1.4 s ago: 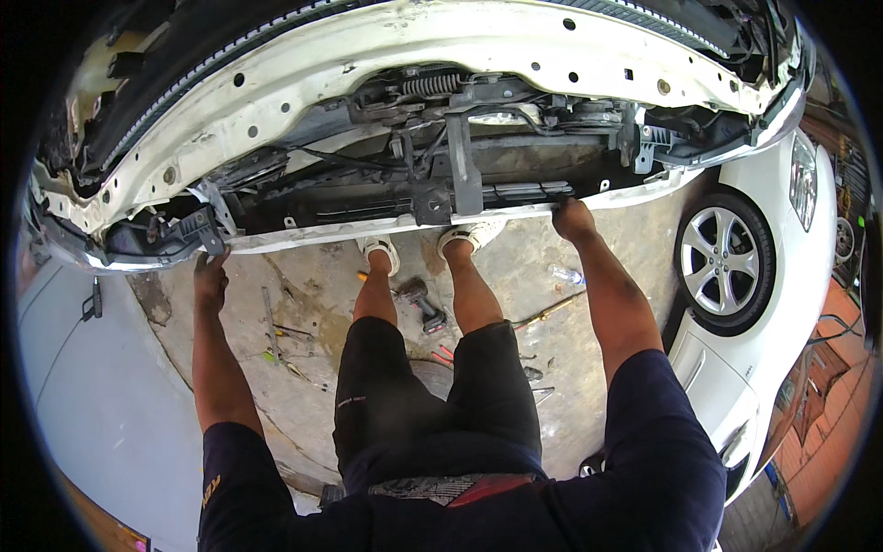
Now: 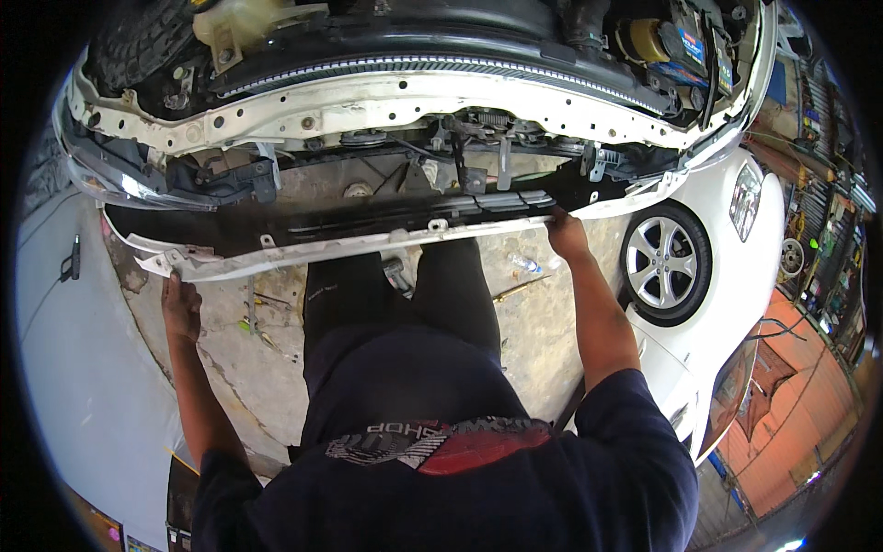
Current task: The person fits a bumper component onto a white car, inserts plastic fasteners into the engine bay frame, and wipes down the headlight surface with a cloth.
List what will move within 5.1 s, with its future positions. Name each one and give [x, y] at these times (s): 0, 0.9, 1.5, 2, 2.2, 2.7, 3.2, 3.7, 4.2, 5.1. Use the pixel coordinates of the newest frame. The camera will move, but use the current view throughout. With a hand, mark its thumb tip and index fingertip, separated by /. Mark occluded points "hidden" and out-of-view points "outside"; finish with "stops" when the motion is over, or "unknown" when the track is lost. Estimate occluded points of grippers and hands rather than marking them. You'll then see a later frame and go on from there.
white front bumper: [393, 240] [407, 202] [407, 203] [407, 205] [412, 204] [408, 200] [395, 199] [400, 198] [414, 195] [410, 198]
left hand: [175, 270]/[180, 264] [174, 230]/[171, 233] [179, 233]/[176, 231] [192, 228]/[189, 228] [192, 222]/[189, 222] [169, 216]/[168, 238] [147, 204]/[168, 222] [153, 206]/[164, 229] [170, 199]/[176, 224] [190, 184]/[189, 208]
right hand: [551, 220]/[552, 213] [551, 199]/[552, 190] [550, 200]/[549, 191] [552, 197]/[553, 189] [554, 196]/[555, 188] [546, 195]/[547, 193] [550, 197]/[547, 191] [547, 192]/[545, 183] [550, 189]/[553, 180] [560, 194]/[558, 179]

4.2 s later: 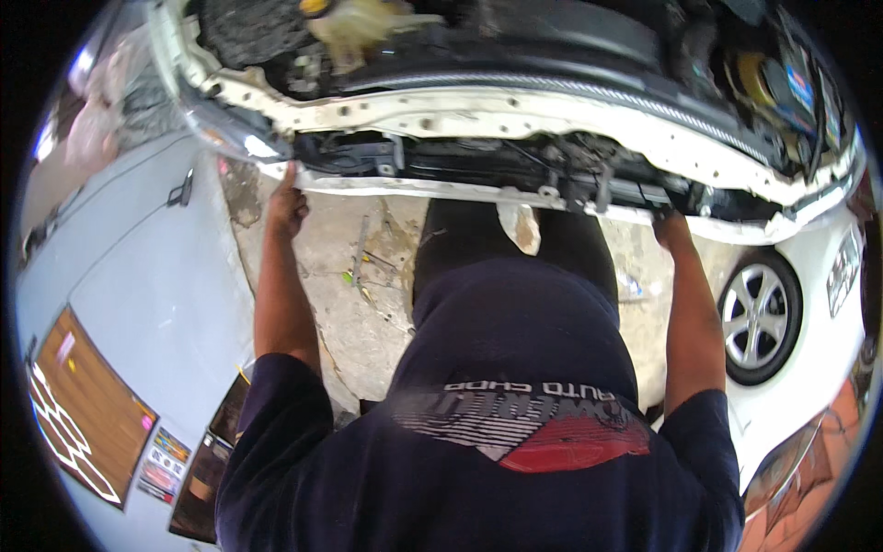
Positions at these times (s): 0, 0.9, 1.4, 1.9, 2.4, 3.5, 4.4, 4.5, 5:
white front bumper: [521, 197] [523, 198] [530, 197] [520, 200] [493, 208] [431, 232] [426, 236] [426, 237] [417, 245]
left hand: [292, 164]/[295, 185] [312, 155]/[309, 173] [311, 149]/[314, 165] [307, 153]/[306, 157] [323, 150]/[321, 150] [324, 146]/[309, 165] [325, 151]/[313, 163] [324, 155]/[312, 162] [286, 184]/[299, 179]
right hand: [654, 214]/[659, 205] [665, 220]/[666, 205] [664, 220]/[664, 197] [669, 217]/[671, 207] [562, 204]/[570, 200] [310, 131]/[311, 132] [300, 139]/[301, 129] [298, 139]/[300, 129] [293, 148]/[297, 134]

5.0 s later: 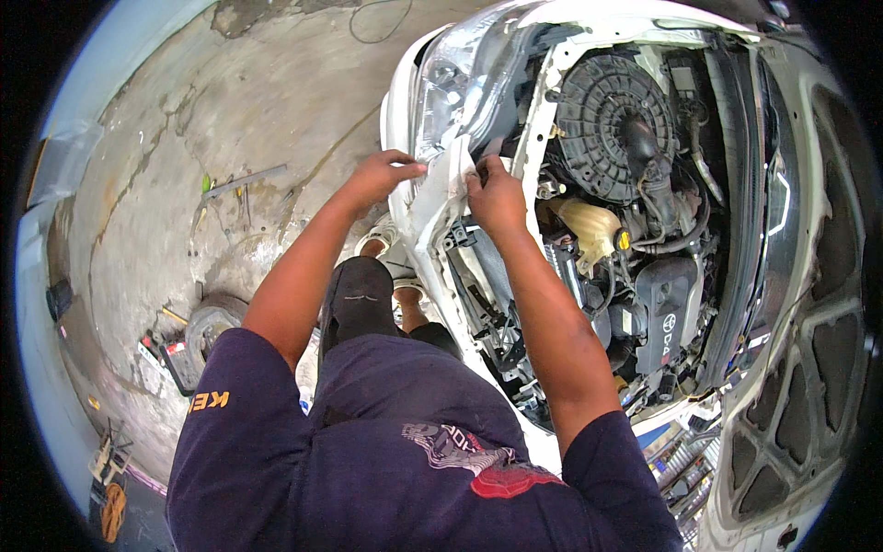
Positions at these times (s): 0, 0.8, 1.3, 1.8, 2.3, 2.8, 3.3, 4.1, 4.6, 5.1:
white front bumper: [466, 345] [493, 351] [493, 351] [493, 351] [493, 351] [493, 351] [493, 351] [493, 351] [529, 356] [523, 356]
small bolt with washer: hidden [439, 215] [435, 230] [431, 244] [445, 249] [446, 240] [444, 250] [442, 264] [459, 233] hidden
small silver bolt: hidden [523, 227] [613, 118] hidden hidden hidden hidden hidden hidden hidden
left hand: [422, 171]/[411, 166] [436, 203]/[470, 199] [417, 239]/[437, 217] [441, 240]/[460, 218] [456, 240]/[474, 221] [448, 253]/[464, 206] [436, 255]/[459, 215] [427, 227]/[428, 226] [441, 174]/[423, 166] [406, 238]/[410, 234]
right hand: [471, 177]/[481, 172] [518, 235]/[511, 219] [609, 132]/[613, 116] [473, 254]/[479, 228] [466, 250]/[472, 240] [457, 253]/[458, 242] [449, 255]/[450, 242] [448, 269]/[444, 267] [463, 233]/[457, 230] [421, 273]/[421, 258]

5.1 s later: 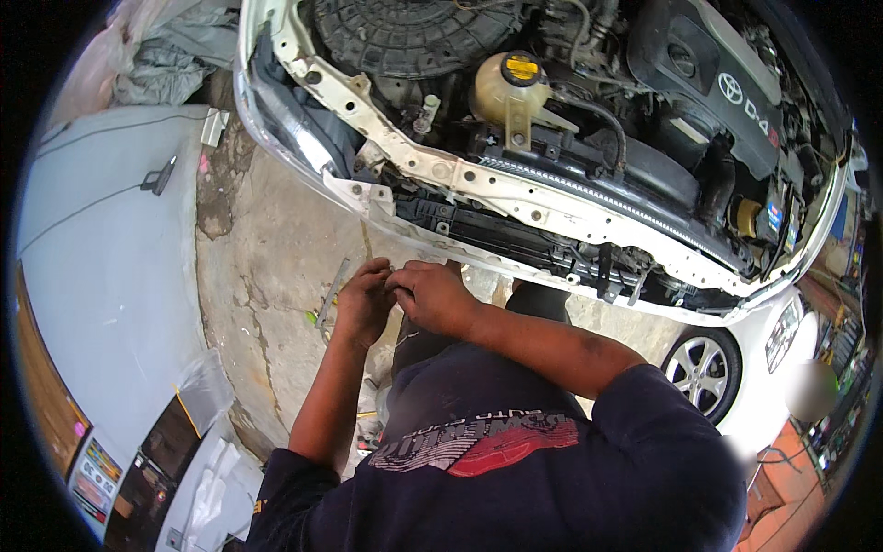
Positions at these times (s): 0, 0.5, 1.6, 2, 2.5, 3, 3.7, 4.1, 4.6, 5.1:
white front bumper: [566, 286] [566, 286] [561, 272] [564, 272] [570, 270] [582, 264] [586, 267] [573, 271] [575, 273] [582, 273]
left hand: [377, 272]/[384, 262] [323, 250]/[328, 230] [361, 193]/[342, 221] [358, 193]/[342, 223] [356, 191]/[338, 217] [357, 190]/[334, 214] [355, 192]/[336, 218] [357, 195]/[342, 220] [357, 194]/[340, 216] [344, 193]/[329, 213]
right hand: [401, 292]/[393, 280] [433, 219]/[430, 216] [375, 190]/[366, 188] [370, 189]/[363, 186] [361, 184]/[352, 188] [356, 183]/[347, 188] [366, 187]/[361, 183] [369, 188]/[364, 182] [367, 188]/[362, 187] [353, 183]/[345, 177]

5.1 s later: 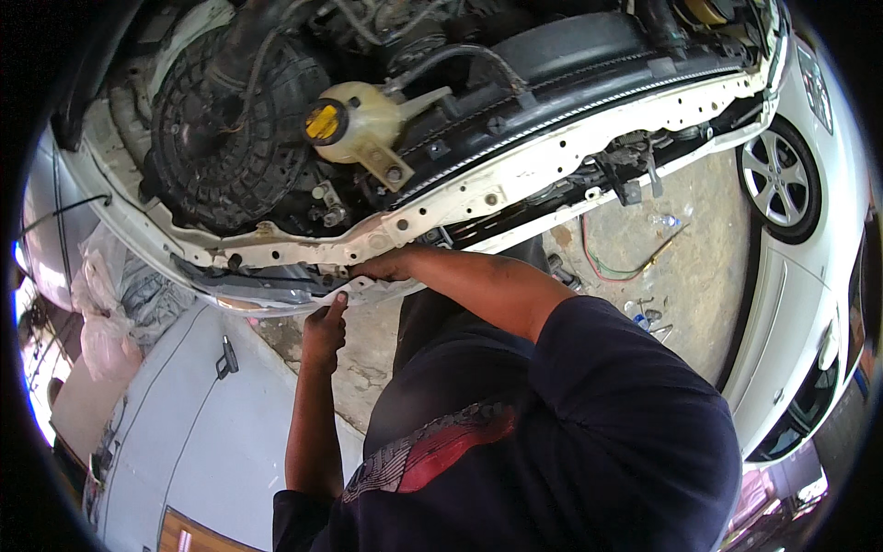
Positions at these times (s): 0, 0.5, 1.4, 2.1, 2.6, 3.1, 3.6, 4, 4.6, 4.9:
white front bumper: [586, 206] [589, 206] [570, 207] stops
left hand: [342, 295]/[348, 313] [342, 295]/[343, 318] [341, 310]/[352, 312] [346, 331]/[355, 310] [348, 315]/[356, 308] [359, 302]/[344, 306] [361, 297]/[352, 296] stops
right hand: [344, 279]/[337, 274] [343, 275]/[338, 259] [400, 294]/[395, 287] [353, 333]/[350, 328] [384, 324]/[382, 317] [377, 269]/[376, 261] [379, 261]/[372, 259] [372, 260]/[365, 260] [378, 267]/[373, 258] [371, 269]/[368, 260]

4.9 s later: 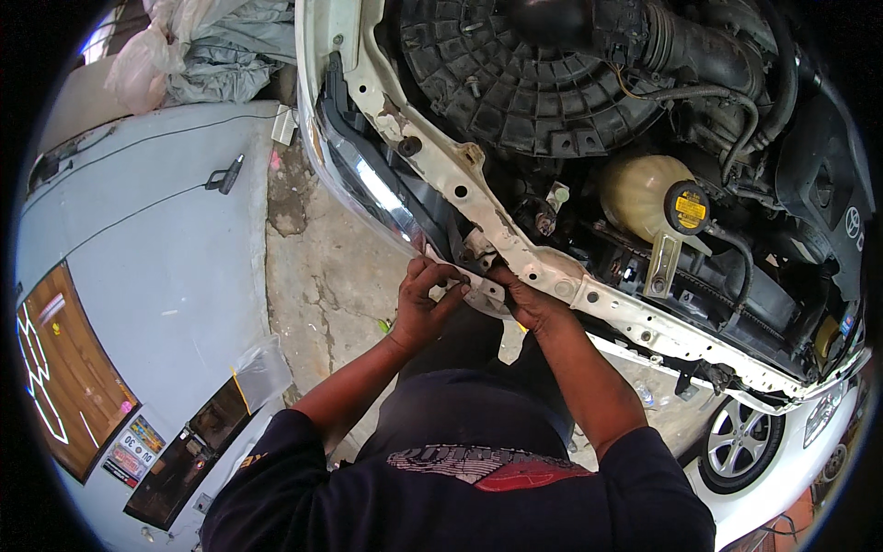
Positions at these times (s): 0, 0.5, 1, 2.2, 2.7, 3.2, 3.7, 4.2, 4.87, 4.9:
white front bumper: [657, 366] [655, 366] [655, 366] [651, 366] [653, 366] [642, 374] [661, 387] [630, 375] stops
small silver bolt: [466, 86] [466, 86] [466, 86] [466, 86] [466, 86] [466, 86] [466, 86] [470, 45] hidden hidden
right hand: [485, 269]/[481, 254] [486, 267]/[480, 250] [484, 269]/[479, 250] [484, 271]/[475, 253] [509, 272]/[509, 255] [484, 312]/[487, 298] [473, 264]/[480, 258] [472, 50]/[483, 39] outside outside

